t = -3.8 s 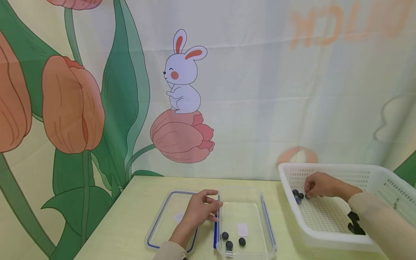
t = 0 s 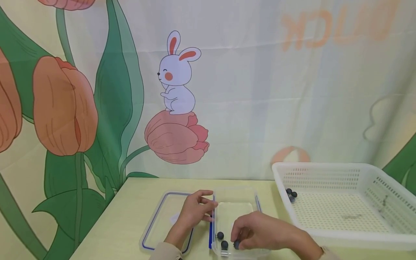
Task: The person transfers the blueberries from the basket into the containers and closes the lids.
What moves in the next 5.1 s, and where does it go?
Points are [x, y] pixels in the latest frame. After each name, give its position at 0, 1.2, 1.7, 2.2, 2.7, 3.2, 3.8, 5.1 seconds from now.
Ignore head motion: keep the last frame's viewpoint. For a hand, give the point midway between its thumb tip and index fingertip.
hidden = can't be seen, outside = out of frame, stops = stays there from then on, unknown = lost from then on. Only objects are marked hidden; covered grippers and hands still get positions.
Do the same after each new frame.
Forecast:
dark blueberry: [294, 194] [294, 194] [294, 194] [294, 194] [294, 194] [296, 195] [293, 180] [267, 190]
right hand: [234, 236] [263, 182] [280, 171] [284, 176] [288, 187] [288, 191] [285, 176] [265, 185]

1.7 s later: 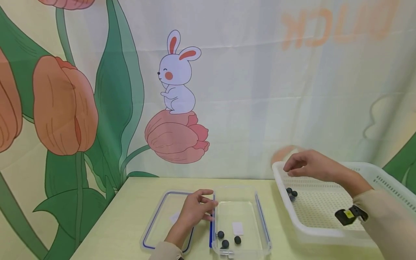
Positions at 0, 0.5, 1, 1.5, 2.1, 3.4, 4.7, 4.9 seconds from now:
dark blueberry: [294, 194] [294, 194] [294, 194] [297, 194] [294, 179] [268, 189] [246, 237] [245, 241]
right hand: [280, 170] [284, 176] [288, 186] [288, 190] [285, 175] [265, 184] [242, 230] [241, 233]

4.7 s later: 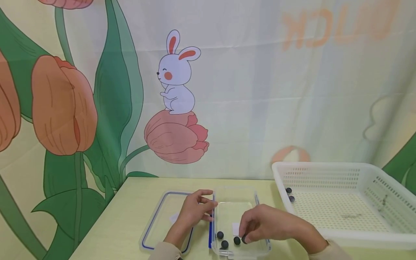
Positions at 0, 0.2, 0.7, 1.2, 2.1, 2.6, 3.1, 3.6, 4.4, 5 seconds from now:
lighter blue blueberry: [292, 199] [292, 199] [292, 199] [292, 199] [292, 199] [292, 199] [292, 199] [291, 198] [290, 195] [294, 180]
right hand: [241, 231] [240, 235] [239, 233] [256, 199] [280, 172] [284, 178] [288, 189] [286, 192] [286, 191] [286, 177]

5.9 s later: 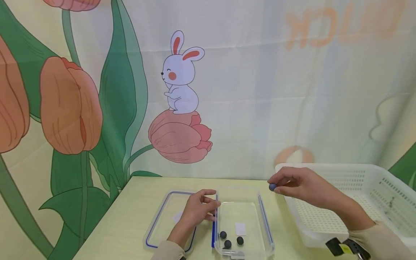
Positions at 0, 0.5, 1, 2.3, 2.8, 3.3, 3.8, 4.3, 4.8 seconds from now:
lighter blue blueberry: [272, 186] [254, 215] [250, 233] [247, 249] stops
right hand: [268, 183] [250, 210] [245, 226] [257, 210] [280, 179] [288, 173] [289, 180] [288, 187] [289, 189]

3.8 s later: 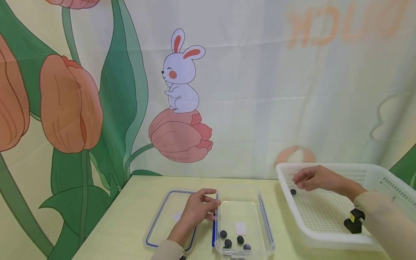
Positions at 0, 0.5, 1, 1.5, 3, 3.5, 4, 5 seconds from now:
dark blueberry: [293, 191] [293, 191] [294, 192] [297, 194] [290, 182] [273, 202] [261, 226] [259, 249]
right hand: [290, 180] [288, 187] [289, 188] [290, 189] [284, 179] [269, 197] [257, 219] [254, 234]

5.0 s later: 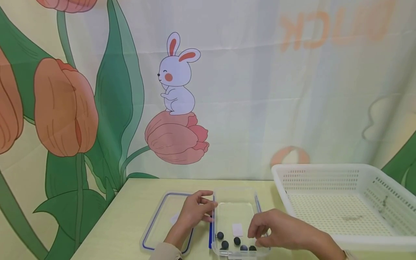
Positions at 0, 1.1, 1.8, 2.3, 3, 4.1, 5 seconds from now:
dark blueberry: hidden hidden hidden hidden [289, 196] [294, 197] [291, 170]
right hand: [250, 233] [275, 185] [283, 176] [285, 186] [287, 191] [287, 195] [282, 168]

